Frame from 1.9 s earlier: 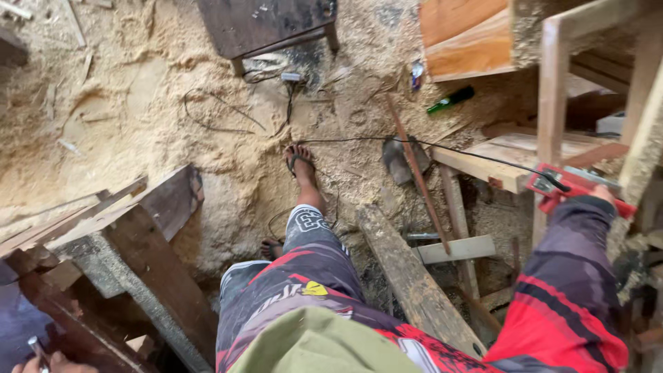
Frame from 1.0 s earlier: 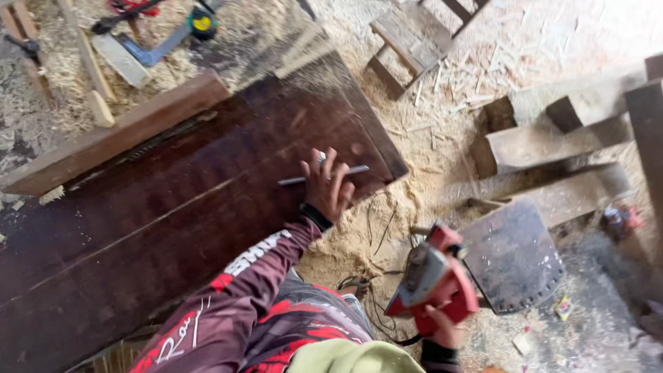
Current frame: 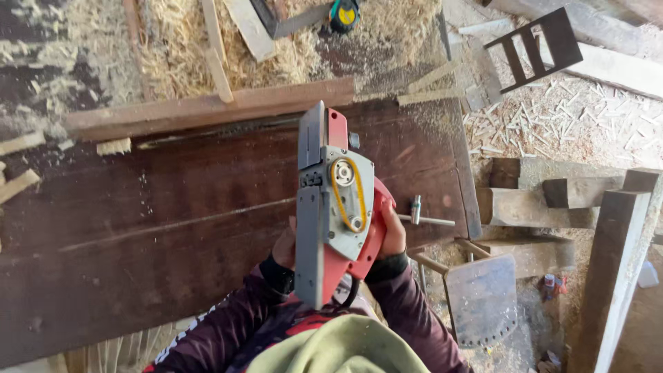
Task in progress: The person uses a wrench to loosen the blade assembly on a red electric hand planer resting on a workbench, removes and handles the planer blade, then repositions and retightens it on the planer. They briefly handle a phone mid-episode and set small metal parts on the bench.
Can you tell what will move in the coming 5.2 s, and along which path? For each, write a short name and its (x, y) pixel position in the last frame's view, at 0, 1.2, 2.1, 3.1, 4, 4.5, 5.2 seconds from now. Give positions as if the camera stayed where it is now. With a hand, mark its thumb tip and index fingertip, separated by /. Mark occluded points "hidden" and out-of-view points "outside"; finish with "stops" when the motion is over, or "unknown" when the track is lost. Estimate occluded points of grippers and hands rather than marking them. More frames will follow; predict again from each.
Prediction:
red electric hand planer: (337, 205) (341, 190) (387, 178) (378, 184) (369, 187) (366, 189) (369, 182)
metal T-handle socket wrench: (416, 218) (416, 218) (390, 216) (381, 181) (369, 143) (361, 140) (359, 142)
left hand: (291, 219)/(330, 221) (317, 207)/(301, 179) (358, 194)/(324, 167) (346, 159)/(323, 163) (357, 152)/(326, 144) (354, 150)/(321, 148) (393, 98)/(368, 100)
right hand: (391, 203)/(366, 192) (389, 192)/(378, 176) (395, 228)/(397, 207) (396, 192)/(390, 194) (374, 150)/(370, 160) (363, 145)/(366, 158) (364, 149)/(366, 153)

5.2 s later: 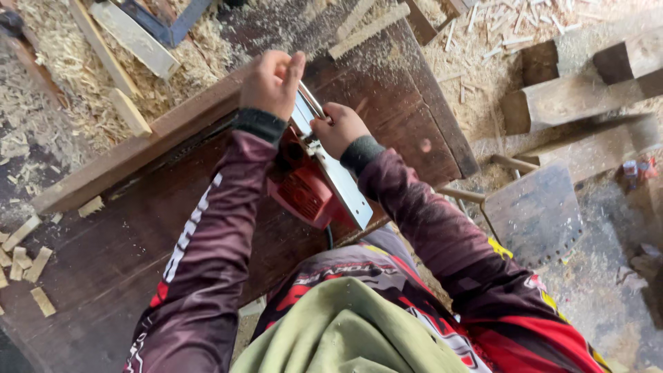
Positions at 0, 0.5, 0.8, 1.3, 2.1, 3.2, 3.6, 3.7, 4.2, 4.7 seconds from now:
red electric hand planer: (319, 171) (319, 171) (319, 171) (308, 163) (314, 168) (319, 165) (319, 165) (319, 165) (308, 160) (306, 167)
metal T-handle socket wrench: (316, 110) (308, 109) (324, 121) (330, 120) (322, 120) (299, 103) (292, 106) (293, 121) (348, 114) (313, 111)
left hand: (309, 55)/(290, 66) (303, 80)/(287, 102) (346, 211)/(331, 176) (293, 147)/(265, 123) (295, 153)/(263, 124) (287, 73)/(276, 88) (276, 93)/(266, 105) (292, 121)/(276, 134) (279, 132)/(247, 96) (282, 143)/(251, 103)
right hand: (313, 121)/(320, 122) (314, 126)/(322, 126) (329, 149)/(316, 140) (316, 130)/(327, 137) (302, 123)/(323, 136) (303, 120)/(314, 124) (294, 126)/(304, 125) (297, 134)/(293, 126) (327, 113)/(341, 113) (307, 115)/(310, 123)

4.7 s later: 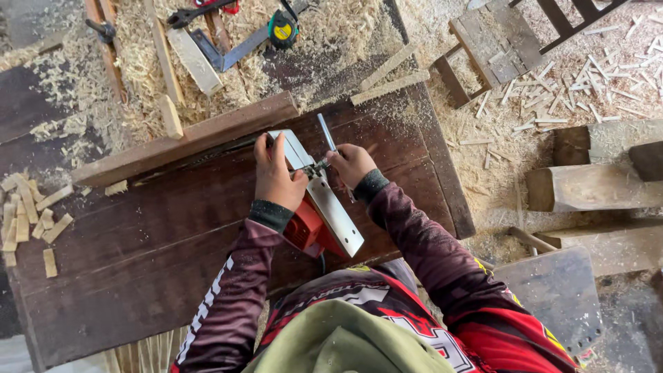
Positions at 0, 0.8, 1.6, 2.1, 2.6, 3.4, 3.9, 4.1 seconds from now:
metal T-handle socket wrench: (331, 150) (308, 149) (310, 149) (358, 153) (349, 163) stops
left hand: (299, 173)/(279, 133) (300, 174)/(276, 134) (321, 233)/(308, 205) (290, 171)/(255, 130) (295, 174)/(268, 131) (301, 163)/(272, 120) (307, 170)/(292, 119) (305, 170)/(292, 121)
right hand: (327, 153)/(329, 160) (312, 156)/(319, 159) (325, 179)/(316, 171) (363, 156)/(371, 149) (302, 175)/(309, 172) (302, 161)/(308, 157) (303, 169)/(308, 165) (306, 169)/(314, 170)

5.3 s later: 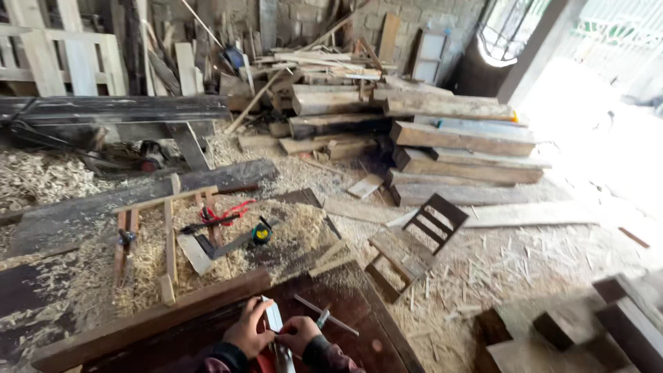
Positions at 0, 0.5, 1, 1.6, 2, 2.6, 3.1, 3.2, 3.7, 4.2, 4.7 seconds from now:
red electric hand planer: (276, 347) (277, 309) (266, 304) (275, 312) (268, 353) outside (270, 367) (268, 370) outside (269, 367) (263, 355)
left hand: (271, 327)/(268, 294) (278, 318)/(274, 287) (272, 311)/(270, 281) (278, 324)/(275, 296) (266, 334)/(264, 307) (263, 337)/(264, 308) (269, 331)/(266, 303) (266, 332)/(263, 305) (254, 336)/(256, 308) (271, 326)/(265, 302) (266, 318)/(259, 293)
right hand: (273, 327)/(277, 325) (276, 306)/(280, 305) (262, 312)/(268, 312) (256, 316)/(263, 318) (271, 334)/(273, 330) (266, 339)/(276, 341) (268, 328)/(267, 325) (270, 331)/(269, 325) (261, 341)/(265, 340) (269, 331)/(274, 330) (268, 325)/(269, 318)

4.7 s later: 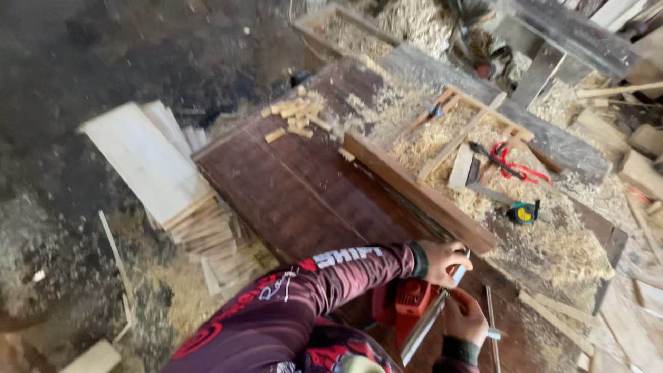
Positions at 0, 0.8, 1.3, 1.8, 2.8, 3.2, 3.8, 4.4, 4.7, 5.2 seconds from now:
red electric hand planer: (425, 300) (426, 295) (431, 294) (433, 289) (435, 285) (434, 289) stops
right hand: (450, 290)/(455, 287) (453, 284)/(460, 282) (454, 277)/(461, 270) (455, 262)/(462, 260) (453, 269)/(459, 267) (454, 272)/(459, 270) (456, 277)/(462, 276) (455, 280)/(458, 280) stops

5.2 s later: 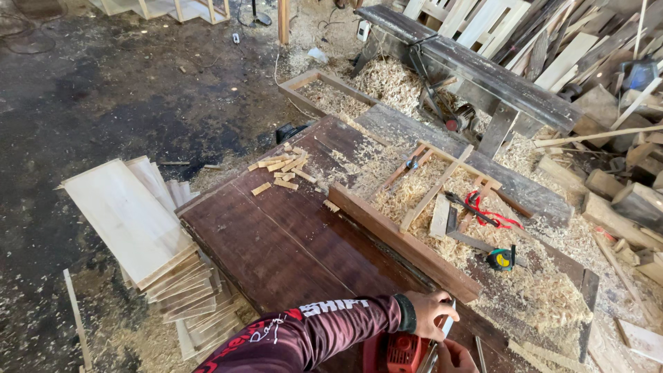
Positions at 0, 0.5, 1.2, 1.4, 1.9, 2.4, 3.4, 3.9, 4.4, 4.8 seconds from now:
red electric hand planer: (418, 347) (418, 349) (416, 350) (415, 351) (408, 361) (405, 363) (405, 356) (402, 359) stops
left hand: (444, 343)/(457, 319) (443, 342)/(457, 320) (441, 342)/(455, 320) (440, 342)/(453, 320) (435, 338)/(451, 320) (420, 341)/(439, 327) (437, 336)/(436, 334) (435, 340)/(436, 335) (421, 344)/(416, 336) (425, 364)/(423, 339)
right hand: (440, 333)/(444, 333) (437, 338)/(443, 333) (438, 341)/(444, 339) (441, 345)/(447, 340) (476, 367)/(466, 361) (440, 369)/(442, 370) (428, 340)/(432, 344) (429, 346)/(432, 349) (433, 352)/(435, 349) (431, 357)/(432, 352)

